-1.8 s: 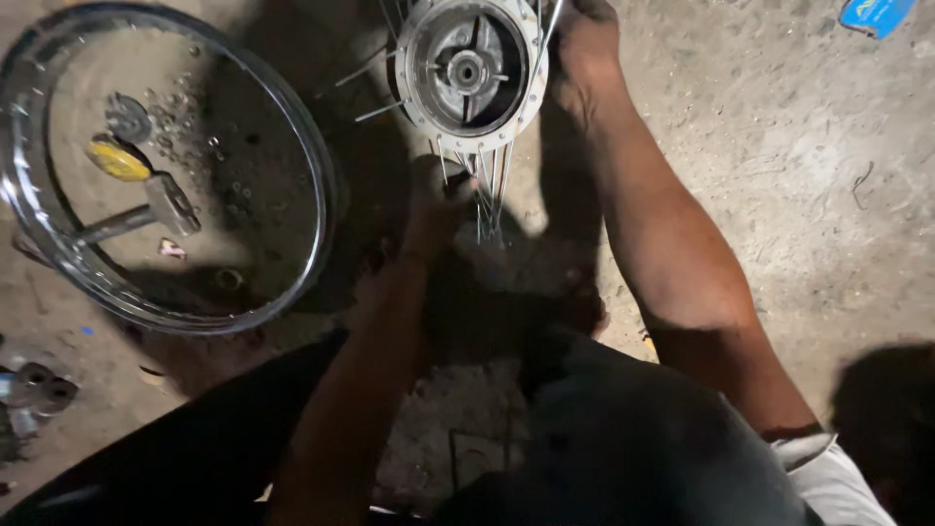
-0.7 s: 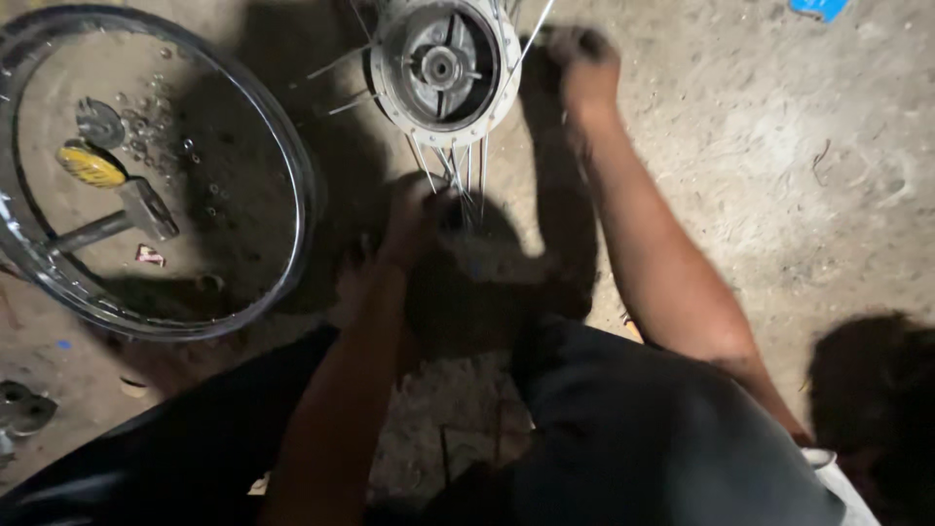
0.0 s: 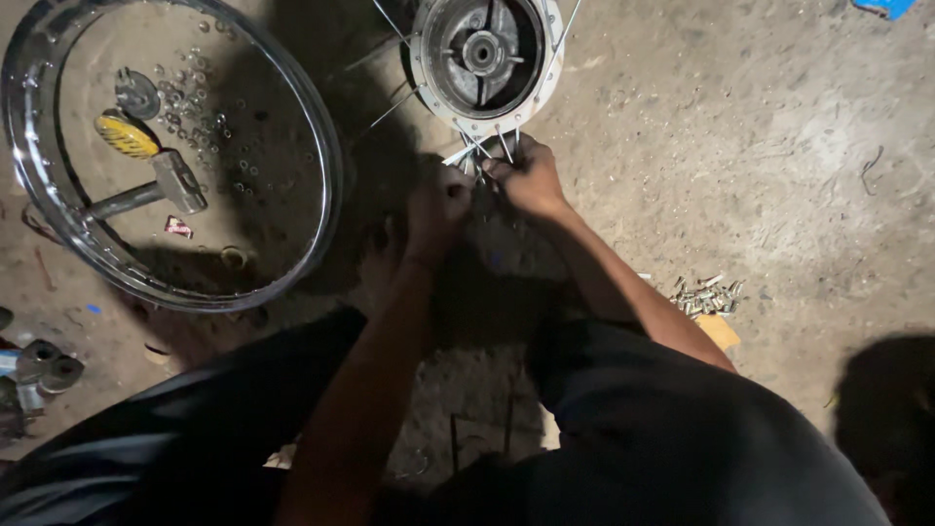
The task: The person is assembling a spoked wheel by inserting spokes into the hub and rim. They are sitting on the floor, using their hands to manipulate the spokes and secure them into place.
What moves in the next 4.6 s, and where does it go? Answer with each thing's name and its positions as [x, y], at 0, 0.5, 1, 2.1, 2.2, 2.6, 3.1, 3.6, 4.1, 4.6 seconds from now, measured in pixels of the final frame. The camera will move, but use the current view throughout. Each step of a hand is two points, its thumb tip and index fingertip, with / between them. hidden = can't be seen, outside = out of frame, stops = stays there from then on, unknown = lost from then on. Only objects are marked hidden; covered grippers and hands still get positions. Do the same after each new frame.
silver wheel hub with spokes: [482, 53] [480, 42] [480, 35] [473, 9] [477, 9] [474, 31] [472, 26] [467, 20] [470, 16] [458, 8]
left hand: [467, 181]/[467, 178] [449, 166]/[442, 154] [475, 164]/[453, 145] [501, 145]/[499, 136] [506, 140]/[501, 134] [490, 162]/[474, 149] [472, 197]/[470, 188] [427, 147]/[415, 129] [483, 146]/[472, 130] [385, 115]/[374, 99]
right hand: [489, 161]/[493, 150] [494, 153]/[500, 139] [489, 152]/[489, 144] [502, 133]/[501, 121] [494, 138]/[487, 127] [695, 61]/[708, 43] [557, 95]/[583, 50] [521, 153]/[535, 142] [561, 106]/[571, 90] [496, 162]/[510, 123]

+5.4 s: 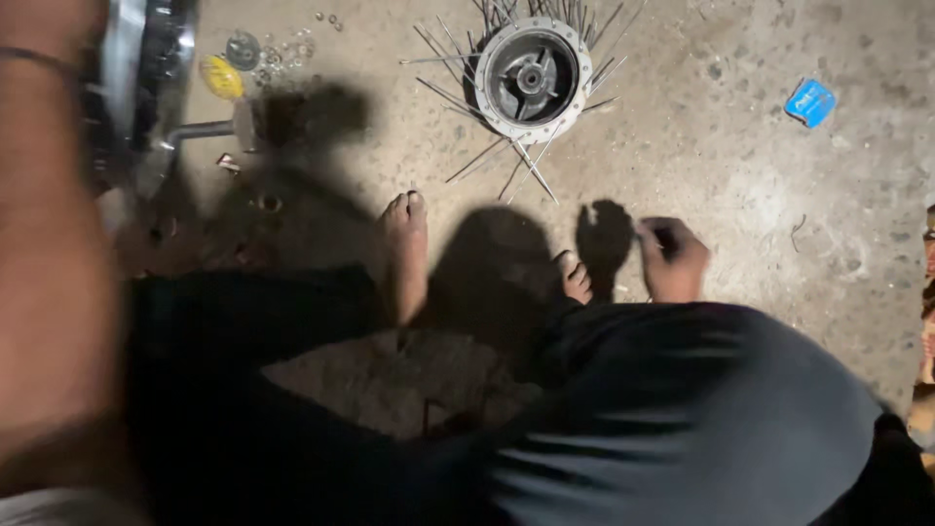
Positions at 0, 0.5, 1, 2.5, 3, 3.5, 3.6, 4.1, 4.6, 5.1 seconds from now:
chrome wheel rim: [143, 73] [397, 156] [570, 212] [548, 198] [562, 196] [580, 155] [573, 151] [578, 186] [563, 189] [529, 166]
right hand: [642, 228]/[646, 227] [686, 234]/[729, 200] [728, 276]/[753, 254] [684, 288]/[728, 261] [688, 274]/[726, 253] [710, 249]/[737, 233] [705, 237]/[730, 227] [726, 250]/[753, 242] [742, 253]/[757, 235] [682, 175]/[688, 179]

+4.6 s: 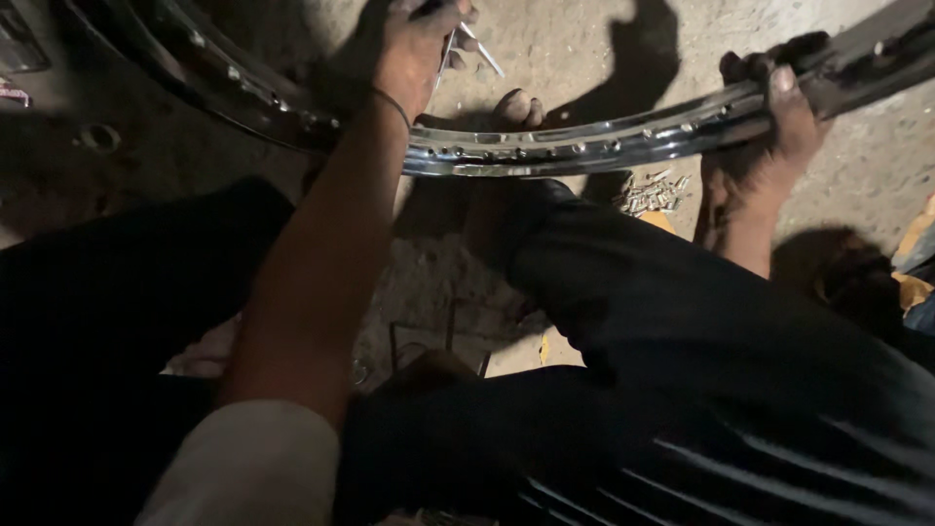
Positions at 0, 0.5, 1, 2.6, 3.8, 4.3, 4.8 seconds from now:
chrome wheel rim: [504, 7] outside outside outside outside outside outside
left hand: [464, 4]/outside [463, 55]/[462, 37] [479, 55]/[467, 37] [431, 52]/[468, 17] [376, 39]/[402, 16] [386, 38]/[417, 20] [401, 43]/[414, 23]
right hand: [778, 74]/[799, 36] outside outside outside [658, 159]/[665, 157] outside outside

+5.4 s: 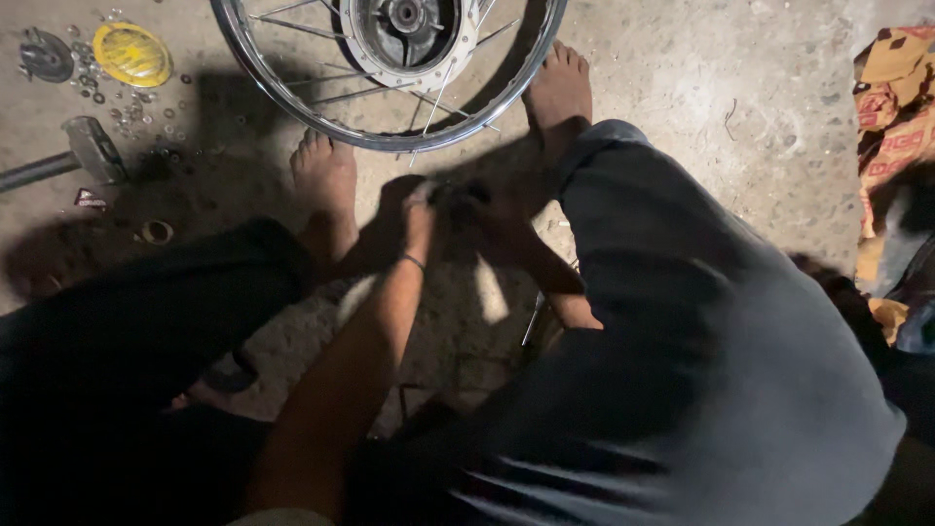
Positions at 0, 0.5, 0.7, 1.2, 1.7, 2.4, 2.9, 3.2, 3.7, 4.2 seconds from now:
left hand: [450, 180]/[445, 176] [416, 170]/[414, 167] [413, 170]/[411, 167] [414, 167]/[410, 160] [408, 164]/[409, 164] [413, 171]/[409, 166] [412, 164]/[413, 165] [417, 172]/[408, 166] [425, 156]/[407, 156] [423, 158]/[396, 152]
right hand: [520, 71]/[530, 48] [523, 69]/[533, 46] [524, 70]/[534, 49] [522, 70]/[533, 50] [521, 70]/[534, 50] [521, 72]/[535, 54] [521, 72]/[535, 54] [519, 91]/[535, 75] [513, 250]/[519, 237] [507, 243]/[511, 231]

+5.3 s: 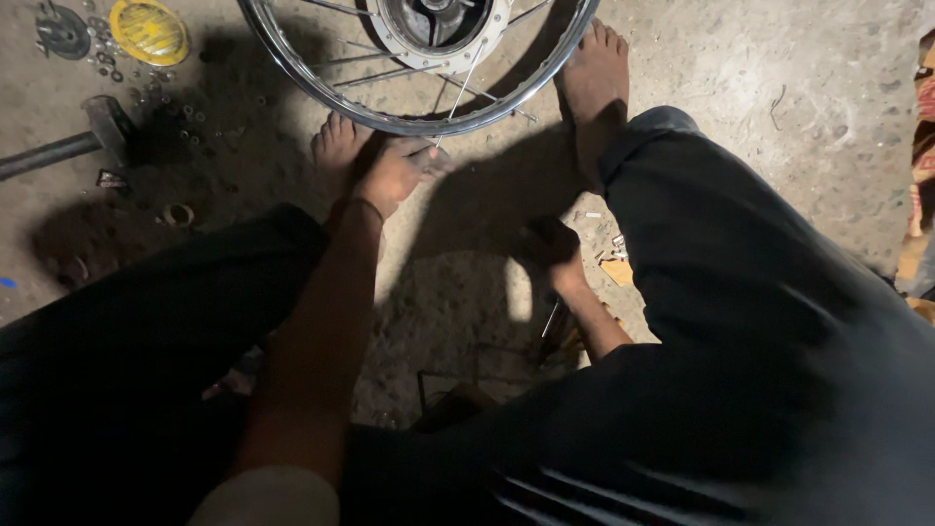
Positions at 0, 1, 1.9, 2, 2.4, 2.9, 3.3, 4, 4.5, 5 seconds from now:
silver wheel hub with spokes: [437, 10] [437, 10] [437, 10] [437, 10] [437, 10] outside outside outside stops
chrome wheel rim: [416, 4] [416, 4] outside outside outside outside stops
left hand: [440, 147]/[448, 161] [435, 154]/[427, 159] [452, 150]/[436, 122] [454, 165]/[434, 117] [426, 144]/[432, 134] [440, 178]/[448, 168] [445, 60]/[443, 53] [517, 68]/[526, 70] [533, 116]/[554, 120] [534, 136]/[545, 132]
right hand: [522, 238]/[530, 224] [517, 241]/[528, 225] [656, 201]/[671, 194] [638, 168]/[653, 157] [526, 143]/[521, 94] [534, 159]/[527, 146] [514, 99]/[529, 67] [562, 64]/[576, 24] [598, 202]/[616, 189] [615, 223]/[629, 212]

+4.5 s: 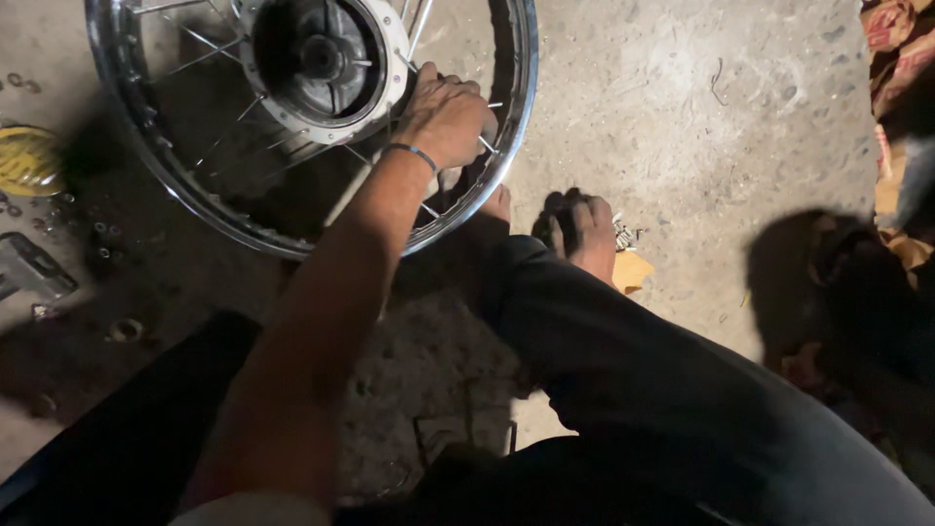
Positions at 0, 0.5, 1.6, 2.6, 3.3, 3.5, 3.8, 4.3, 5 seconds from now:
silver wheel hub with spokes: [321, 57] [321, 59] [329, 57] [341, 104] [328, 53] [328, 48] [327, 47] [323, 47] [312, 46]
left hand: [465, 144]/[488, 143] [470, 166]/[482, 158] [458, 160]/[457, 148] [460, 167]/[462, 153] [456, 168]/[456, 159] [456, 167]/[461, 156] [458, 163]/[464, 149] [454, 166]/[456, 152] [438, 146]/[433, 146]
right hand: [553, 218]/[568, 202] [575, 232]/[588, 218] [600, 246]/[620, 232] [571, 220]/[572, 212] [467, 181]/[468, 177] [468, 176]/[472, 174] [468, 175]/[468, 177] [469, 175]/[465, 171] [589, 220]/[605, 215]

